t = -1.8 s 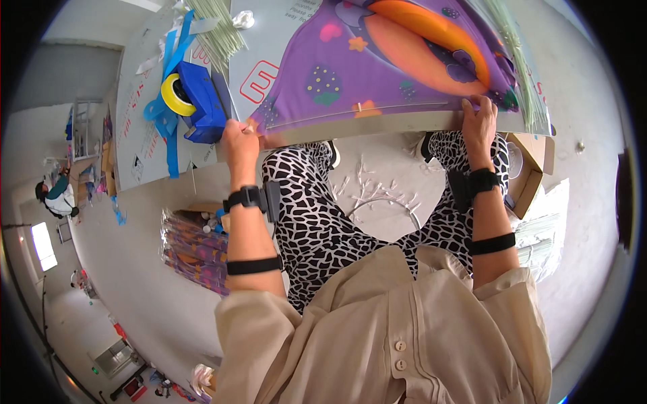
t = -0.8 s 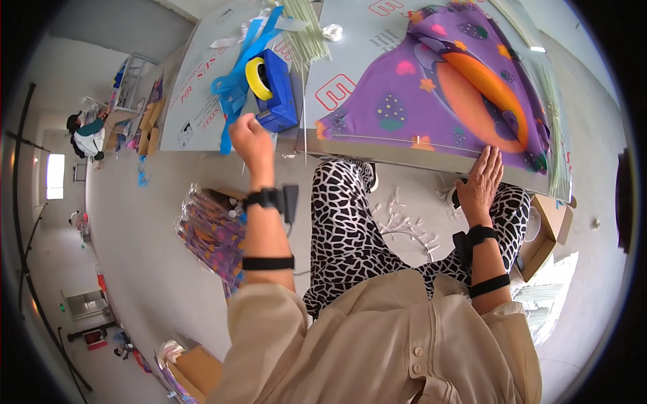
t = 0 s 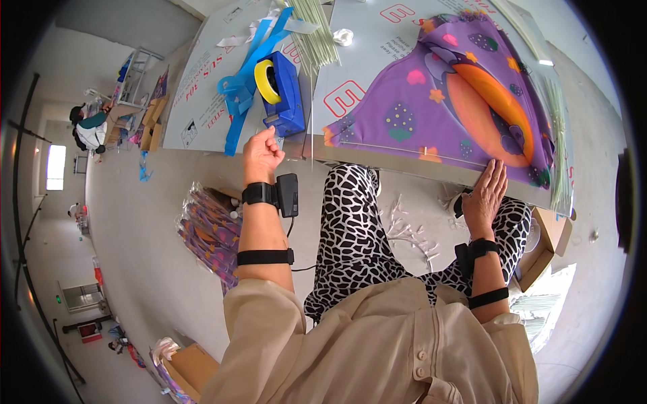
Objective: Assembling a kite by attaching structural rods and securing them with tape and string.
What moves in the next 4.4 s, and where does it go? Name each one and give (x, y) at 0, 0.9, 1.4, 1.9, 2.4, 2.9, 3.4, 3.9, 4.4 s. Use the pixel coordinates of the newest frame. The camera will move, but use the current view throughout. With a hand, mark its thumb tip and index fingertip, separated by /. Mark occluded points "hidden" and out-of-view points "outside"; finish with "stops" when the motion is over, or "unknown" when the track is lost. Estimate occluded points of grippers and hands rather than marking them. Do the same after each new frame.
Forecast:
small clear tape piece: (273, 128) hidden hidden (428, 143) (428, 152) (426, 153) (429, 154) hidden hidden
small clear tape piece: hidden (270, 118) (296, 152) (411, 125) (416, 132) (416, 137) (416, 138) (399, 123) (407, 150)
left hand: (272, 125)/(267, 133) (265, 115)/(249, 108) (292, 151)/(284, 150) (415, 149)/(410, 132) (419, 154)/(416, 141) (420, 153)/(416, 142) (423, 156)/(419, 142) (396, 148)/(400, 125) (401, 154)/(407, 151)

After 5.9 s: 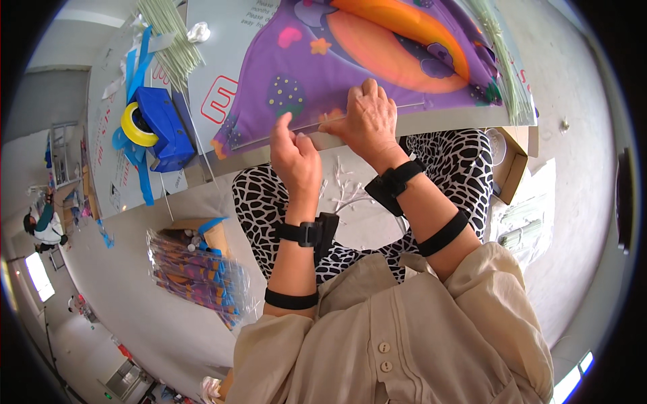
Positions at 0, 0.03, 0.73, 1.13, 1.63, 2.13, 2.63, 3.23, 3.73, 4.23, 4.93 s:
purple printed kite sail: (352, 66) (352, 66) (352, 66) (351, 65) (362, 5) outside (398, 3) stops
plain thin white rod: hidden hidden hidden hidden hidden hidden hidden (354, 84) (355, 96) (438, 28) (516, 63)
left hand: (304, 134)/(297, 114) (301, 134)/(292, 111) (273, 142)/(248, 128) (236, 130)/(230, 131) (189, 122)/(194, 123) (289, 146)/(288, 145) (290, 145)/(289, 144) (309, 137)/(305, 135) (312, 124)/(309, 114) (337, 143)/(337, 137) (379, 179)/(377, 170)
right hand: (330, 125)/(355, 103) (331, 125)/(354, 103) (368, 133)/(371, 100) (377, 131)/(377, 102) (416, 48)/(419, 53) (465, 19)/(469, 19) (497, 46)/(499, 46) (380, 90)/(378, 84) (390, 108)/(390, 102) (464, 89)/(465, 89) (521, 86)/(516, 87)

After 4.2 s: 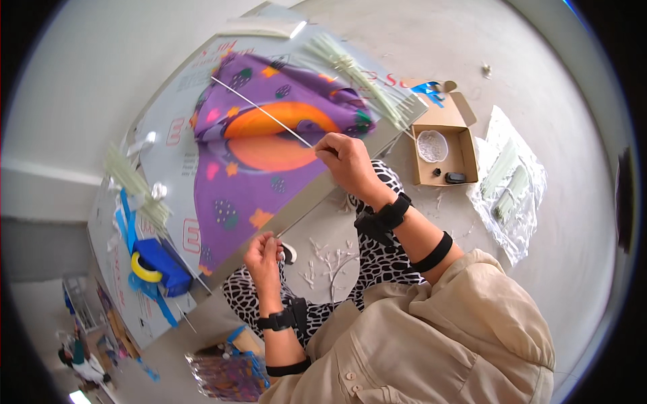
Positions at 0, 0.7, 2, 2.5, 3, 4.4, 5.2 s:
plain thin white rod: (278, 122) (376, 76) hidden hidden hidden hidden hidden
thin white rod with connector: hidden hidden hidden (286, 71) (250, 157) (253, 220) (251, 223)
left hand: (270, 236)/(271, 232) (314, 245)/(313, 239) (322, 255)/(321, 251) (307, 236)/(308, 235) (258, 234)/(260, 229) (228, 250)/(225, 247) (229, 245)/(228, 244)
right hand: (322, 148)/(324, 146) (392, 91)/(390, 94) (369, 81)/(370, 81) (336, 87)/(340, 86) (259, 207)/(263, 211) (265, 214)/(265, 212) (260, 220)/(262, 216)

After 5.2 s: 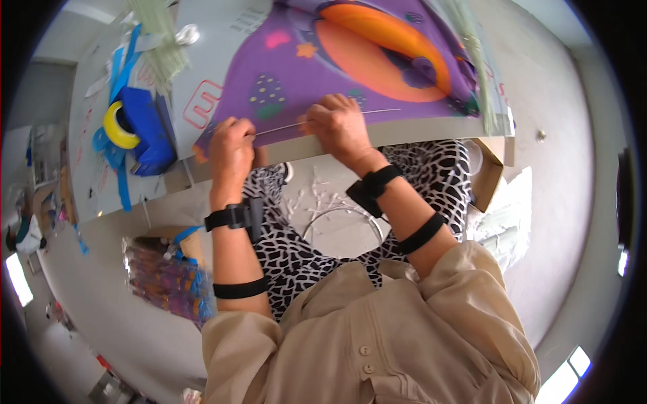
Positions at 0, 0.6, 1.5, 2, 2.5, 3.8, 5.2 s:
long clear tape strip: hidden hidden hidden hidden hidden (152, 150) (246, 274)
left hand: (251, 135)/(251, 132) (255, 133)/(259, 128) (252, 131)/(257, 126) (250, 131)/(252, 125) (176, 177)/(178, 185) (145, 145)/(145, 149) (266, 301)/(270, 304)
right hand: (310, 124)/(315, 122) (315, 120)/(323, 119) (315, 123)/(320, 117) (315, 121)/(318, 118) (331, 109)/(336, 100) (224, 242)/(230, 251) (216, 237)/(220, 242)

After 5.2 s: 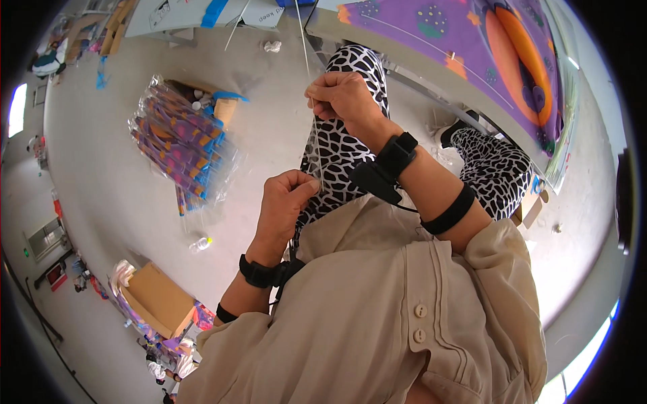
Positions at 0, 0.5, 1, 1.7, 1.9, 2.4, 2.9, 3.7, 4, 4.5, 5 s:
long clear tape strip: (314, 141) (316, 119) (316, 91) (288, 90) (291, 90) (281, 88) (432, 90) (448, 63) (443, 63) stops
left hand: (315, 183)/(316, 188) (296, 196)/(293, 202) (291, 202)/(293, 204) (288, 213)/(284, 215) (288, 206)/(284, 210) (271, 208)/(267, 209) (300, 127)/(296, 128) (343, 12)/(342, 14) (346, 14)/(344, 17) (342, 16)/(340, 18) (341, 13)/(339, 15)
right hand: (309, 88)/(308, 95) (334, 52)/(335, 62) (335, 14)/(341, 11) (290, 4)/(293, 13) (298, 6)/(304, 13) (291, 3)/(292, 4) (539, 104)/(540, 105) (517, 117)/(517, 124) (514, 113)/(515, 122) (508, 112)/(509, 119) (507, 111)/(509, 120)

